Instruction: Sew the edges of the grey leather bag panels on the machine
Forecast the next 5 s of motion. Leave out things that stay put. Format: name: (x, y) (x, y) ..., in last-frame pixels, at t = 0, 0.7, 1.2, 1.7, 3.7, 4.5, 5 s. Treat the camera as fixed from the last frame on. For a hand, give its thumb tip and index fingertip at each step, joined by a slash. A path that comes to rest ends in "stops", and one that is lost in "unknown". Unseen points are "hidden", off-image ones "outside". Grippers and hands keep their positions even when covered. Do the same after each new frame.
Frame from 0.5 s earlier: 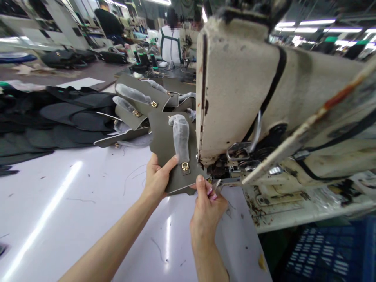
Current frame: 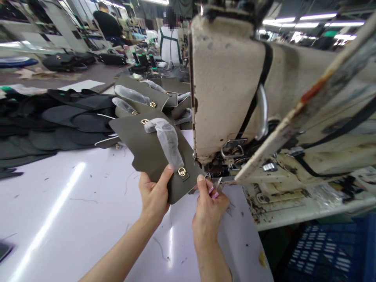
grey leather bag panel with plastic-wrapped handle: (160, 155) (137, 188) (155, 211) (179, 198) hidden (179, 201) (178, 201)
pink-handled thread snips: (216, 190) (214, 202) (229, 193) (231, 191) hidden (235, 198) (233, 191)
left hand: (172, 166)/(161, 160) (176, 198)/(172, 215) (187, 207)/(184, 200) (208, 257)/(208, 265) (203, 234)/(204, 239) (205, 206)/(214, 218) (202, 205)/(212, 219)
right hand: (201, 177)/(197, 190) (204, 189)/(204, 207) (212, 183)/(215, 199) (213, 181)/(214, 197) unknown

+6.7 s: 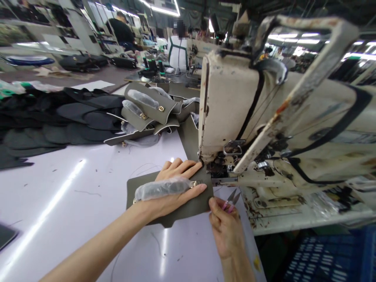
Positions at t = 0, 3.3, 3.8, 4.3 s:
grey leather bag panel with plastic-wrapped handle: (170, 196) (160, 182) (156, 206) (185, 224)
pink-handled thread snips: (230, 204) (215, 186) (216, 188) (223, 189)
right hand: (211, 199)/(218, 215) (203, 176)/(195, 183) (204, 176)/(196, 186) (206, 181)/(202, 189)

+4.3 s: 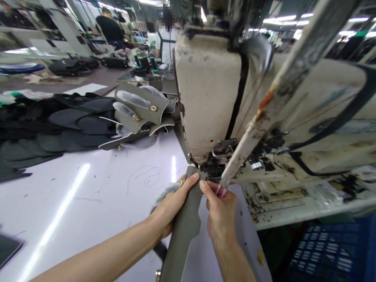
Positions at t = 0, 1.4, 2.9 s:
grey leather bag panel with plastic-wrapped handle: (183, 227) (211, 218) (207, 225)
pink-handled thread snips: (222, 189) (229, 187) (234, 195)
left hand: (199, 176)/(200, 191) (201, 208)/(203, 195) (205, 184)/(210, 187)
right hand: (203, 181)/(200, 189) (206, 191)/(207, 194) (213, 197)/(212, 204)

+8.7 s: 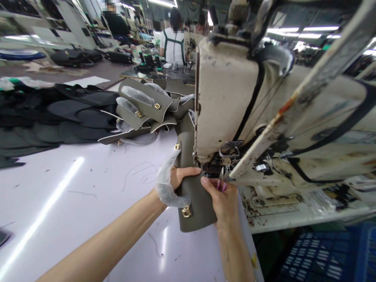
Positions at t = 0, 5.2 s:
grey leather bag panel with plastic-wrapped handle: (193, 184) (194, 176)
pink-handled thread snips: (222, 181) (217, 198)
right hand: (203, 177)/(201, 183) (202, 186)/(193, 199)

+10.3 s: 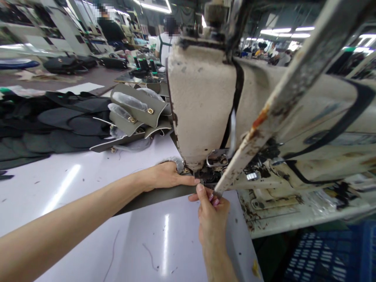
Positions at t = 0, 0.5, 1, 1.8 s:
grey leather bag panel with plastic-wrapped handle: (156, 194) (152, 202) (148, 210) (193, 236)
pink-handled thread snips: (214, 198) (209, 196) (204, 193) (219, 193)

